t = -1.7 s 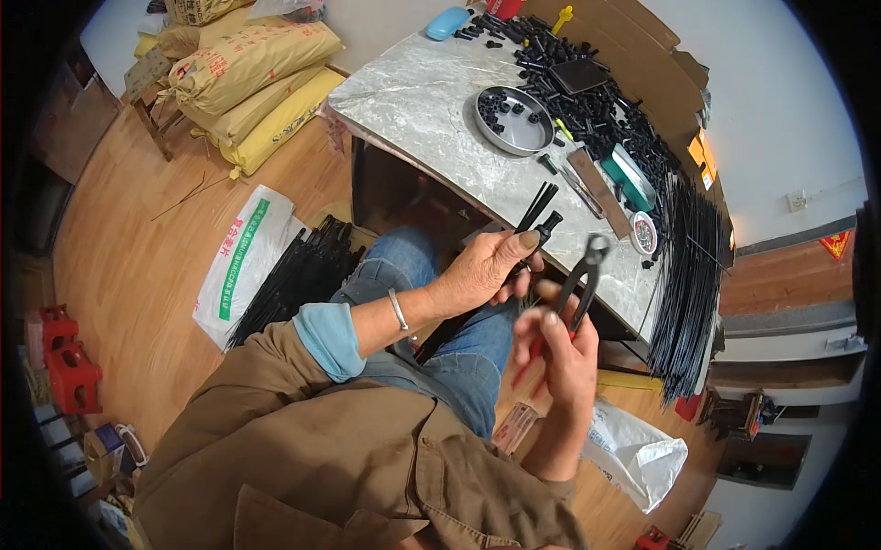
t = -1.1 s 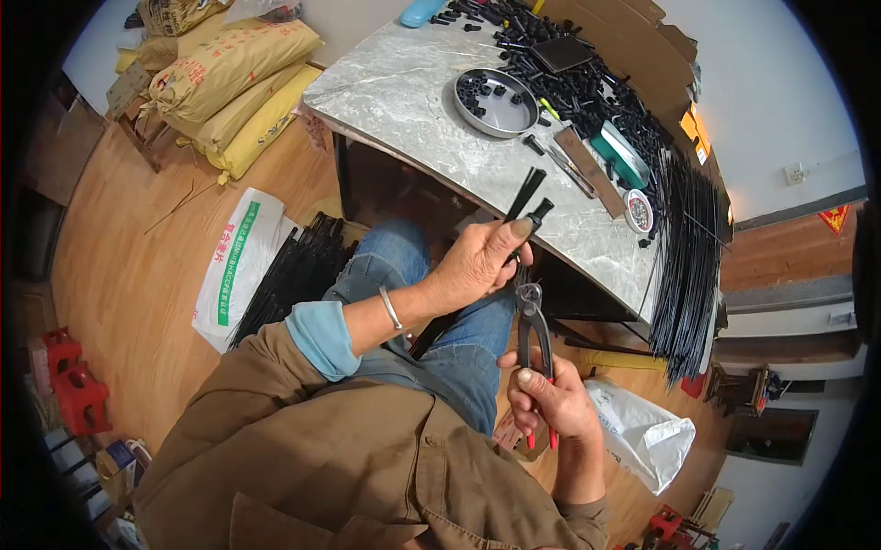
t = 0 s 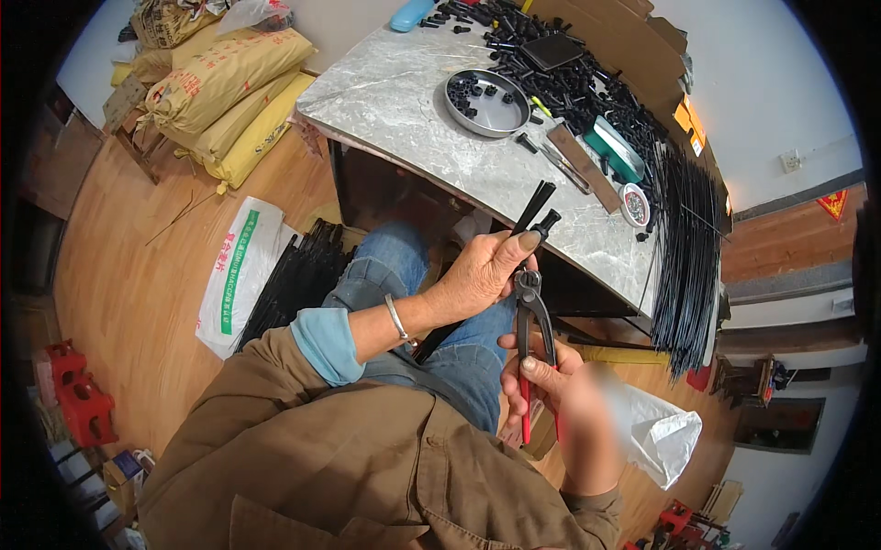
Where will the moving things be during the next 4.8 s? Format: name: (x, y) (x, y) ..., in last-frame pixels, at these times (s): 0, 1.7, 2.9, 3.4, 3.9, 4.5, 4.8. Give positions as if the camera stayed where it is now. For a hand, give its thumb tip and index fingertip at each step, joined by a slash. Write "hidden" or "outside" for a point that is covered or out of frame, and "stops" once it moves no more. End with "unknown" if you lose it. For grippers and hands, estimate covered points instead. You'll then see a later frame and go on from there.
red-handled pincers: (534, 346) (550, 337) (572, 219) stops
bundle of black umbrella ribs: (479, 283) (474, 279) (488, 232) (531, 285) (490, 308) (476, 298) (475, 304)
left hand: (531, 235)/(530, 274) (516, 224)/(518, 264) (545, 193)/(522, 206) (447, 177)/(464, 211) (558, 291)/(553, 271) (522, 241)/(505, 261) (526, 268)/(508, 263)
right hand: (527, 361)/(505, 343) (532, 339)/(520, 330) (545, 222)/(566, 215) (623, 347)/(607, 321) (478, 284)/(492, 278) (502, 268)/(502, 274) (508, 276)/(501, 277)

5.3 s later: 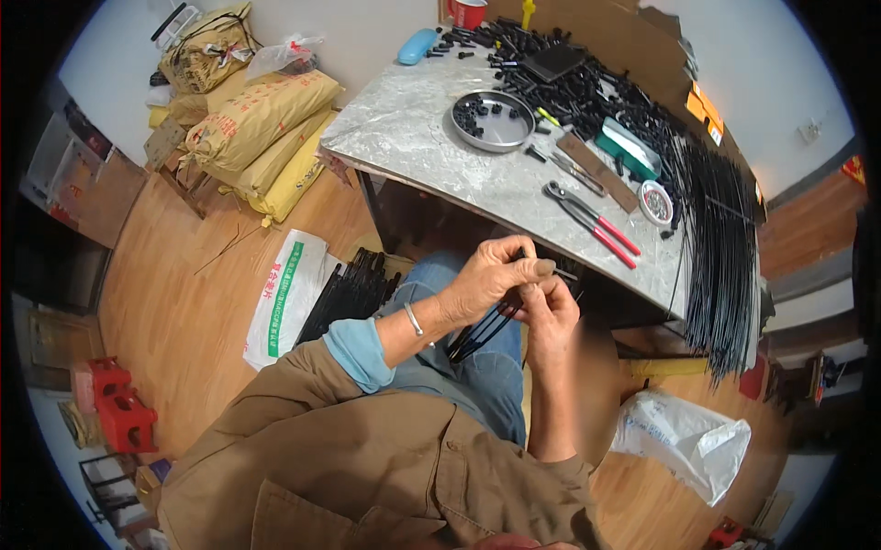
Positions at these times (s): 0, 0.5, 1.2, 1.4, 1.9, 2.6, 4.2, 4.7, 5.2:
bundle of black umbrella ribs: (487, 319) (482, 320) (483, 280) (488, 279) (492, 279) (498, 289) stops
left hand: (546, 266)/(523, 278) (540, 245)/(525, 263) (486, 133)/(481, 127) (492, 135)/(484, 131) (521, 206)/(532, 217) (521, 212)/(530, 217) (519, 212)/(529, 218) (521, 211)/(531, 217) (531, 231)/(535, 219)
right hand: (527, 280)/(527, 298) (512, 272)/(510, 276) (503, 254)/(500, 251) (513, 250)/(507, 250) (513, 250)/(508, 252) (515, 258)/(509, 260) (509, 256)/(504, 261) (508, 254)/(505, 263) (516, 254)/(511, 264)

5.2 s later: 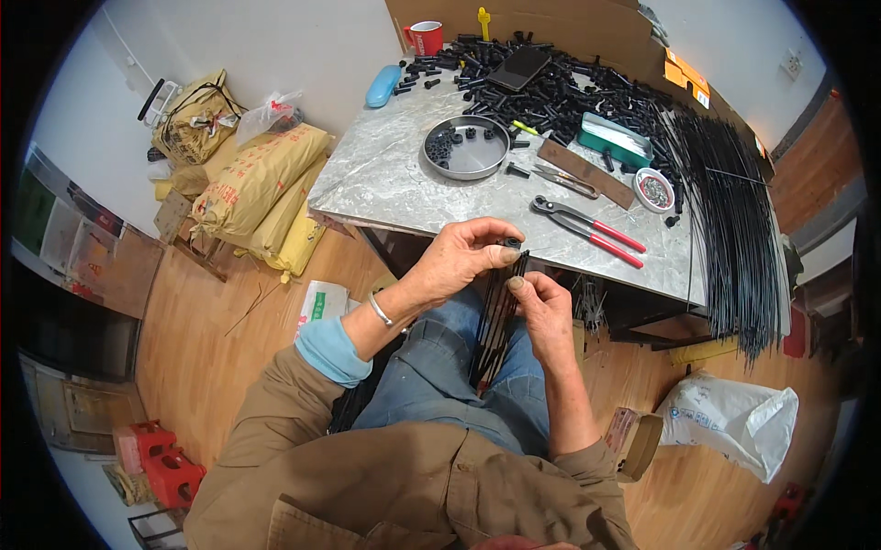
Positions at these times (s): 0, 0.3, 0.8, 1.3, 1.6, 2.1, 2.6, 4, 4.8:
red-handled pincers: (586, 228) (586, 228) (586, 228) (586, 228) (586, 228) (586, 228) (586, 228) (586, 228) (560, 267)
bundle of black umbrella ribs: (497, 319) (497, 320) (496, 327) (498, 322) (494, 328) (493, 330) (491, 335) (446, 323) (452, 328)
small black plastic notched cap: (511, 245) (513, 248) (517, 263) (526, 244) (517, 248) (509, 260) (510, 269) hidden hidden
left hand: (516, 255)/(521, 241) (516, 261)/(521, 246) (510, 263)/(525, 258) (524, 247)/(524, 237) (528, 261)/(520, 242) (514, 278)/(515, 264) (519, 290)/(519, 283) (445, 241)/(478, 269) (462, 232)/(500, 267)
right hand: (511, 278)/(510, 289) (510, 279)/(509, 294) (509, 290)/(513, 301) (513, 272)/(519, 292) (507, 275)/(512, 295) (510, 284)/(510, 296) (510, 298)/(512, 316) (523, 243)/(534, 233) (575, 281)/(586, 268)

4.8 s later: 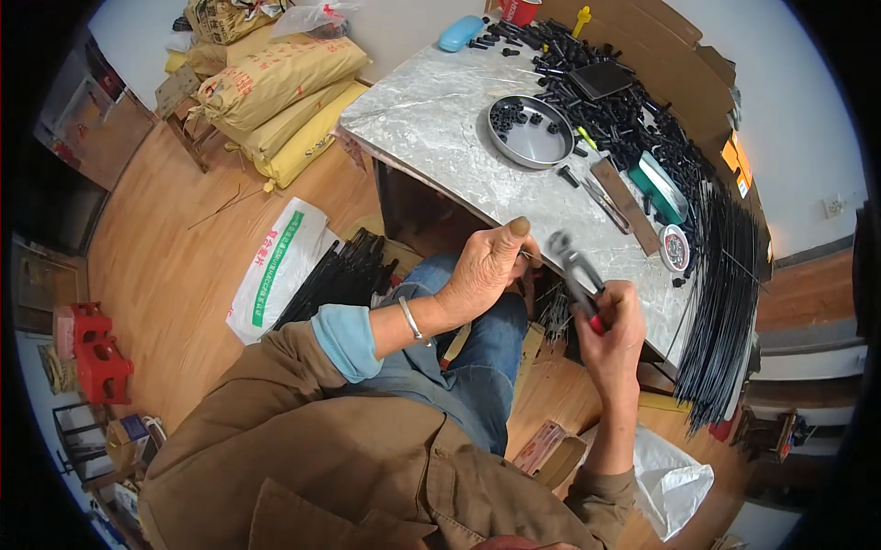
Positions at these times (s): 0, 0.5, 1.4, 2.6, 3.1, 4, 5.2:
red-handled pincers: (582, 287) (566, 307) (538, 347) (548, 356) (534, 359) hidden (600, 255)
bundle of black umbrella ribs: (468, 313) (468, 317) (475, 317) (462, 321) (477, 318) (495, 299) (461, 313)
left hand: (523, 223)/(533, 267) (532, 232)/(536, 268) (508, 237)/(514, 280) (532, 241)/(529, 303) (534, 234)/(524, 299) (528, 201)/(544, 261) (516, 224)/(547, 244)
right hand: (591, 307)/(610, 300) (569, 340)/(579, 322) (542, 357)/(543, 364) (544, 362)/(523, 382) (521, 356)/(521, 387) (673, 240)/(678, 240) (579, 259)/(576, 266)

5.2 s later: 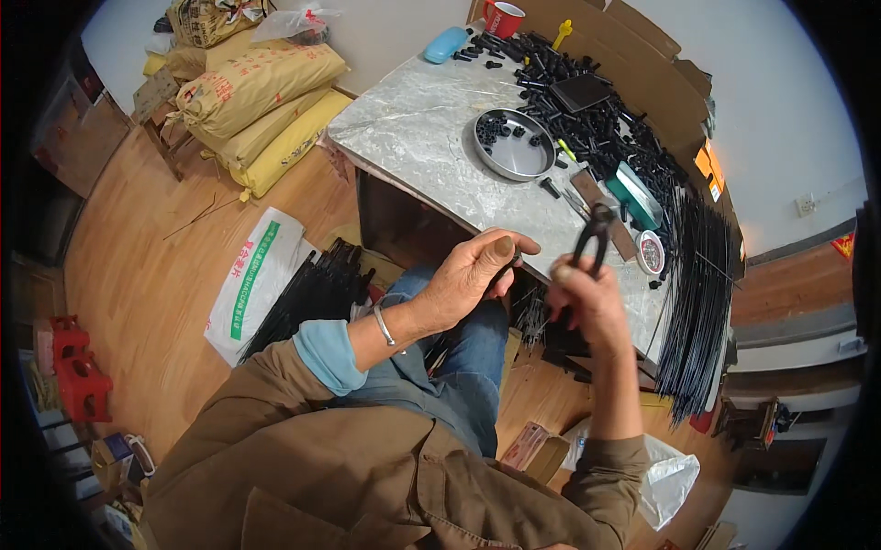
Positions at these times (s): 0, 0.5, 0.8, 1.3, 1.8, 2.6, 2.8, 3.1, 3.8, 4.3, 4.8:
red-handled pincers: (584, 264) (542, 254) (532, 244) (509, 235) (503, 251) (487, 266) (475, 275) (492, 333) (520, 328) (526, 339) (596, 279)
bundle of black umbrella ribs: (457, 323) (448, 319) (446, 317) (427, 311) (420, 314) (418, 316) (413, 316) (410, 317) (427, 330) (439, 333) (267, 145)
left hand: (510, 238)/(535, 255) (488, 245)/(517, 250) (482, 256)/(501, 232) (443, 239)/(478, 234) (433, 233)/(474, 233) (440, 229)/(475, 241) (432, 211)/(461, 252) (440, 208)/(472, 266) (475, 235)/(487, 289) (490, 252)/(497, 301) (200, 34)/(219, 46)
right hand: (565, 268)/(562, 274) (520, 249)/(512, 271) (509, 233)/(500, 247) (484, 227)/(477, 233) (472, 246)/(464, 261) (461, 262)/(459, 256) (455, 285)/(447, 274) (473, 343)/(463, 316) (512, 346)/(515, 330) (517, 352)/(526, 348) (579, 282)/(605, 280)

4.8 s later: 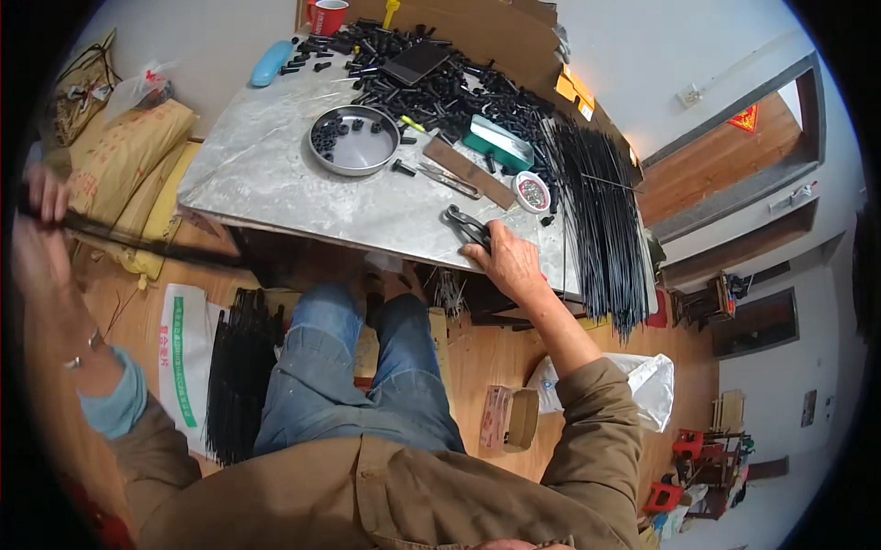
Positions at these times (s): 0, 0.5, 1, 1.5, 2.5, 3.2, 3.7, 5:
bundle of black umbrella ribs: (131, 241) (243, 344) hidden hidden hidden hidden hidden hidden
bundle of black umbrella ribs: hidden hidden (589, 222) (620, 200) (626, 193) (640, 94) (527, 40) (512, 112)
left hand: (48, 158)/(64, 163) (229, 297)/(218, 290) (253, 317)/(242, 309) (255, 295)/(251, 291) (289, 312)/(282, 303) (454, 262)/(463, 279) (573, 8)/(568, 42) (533, 62)/(543, 77)
right hand: (469, 251)/(496, 240) (572, 219)/(595, 214) (577, 214)/(584, 217) (622, 191)/(627, 196) (633, 188)/(638, 190) (657, 121)/(658, 137) (480, 161)/(469, 179) (629, 205)/(633, 207)

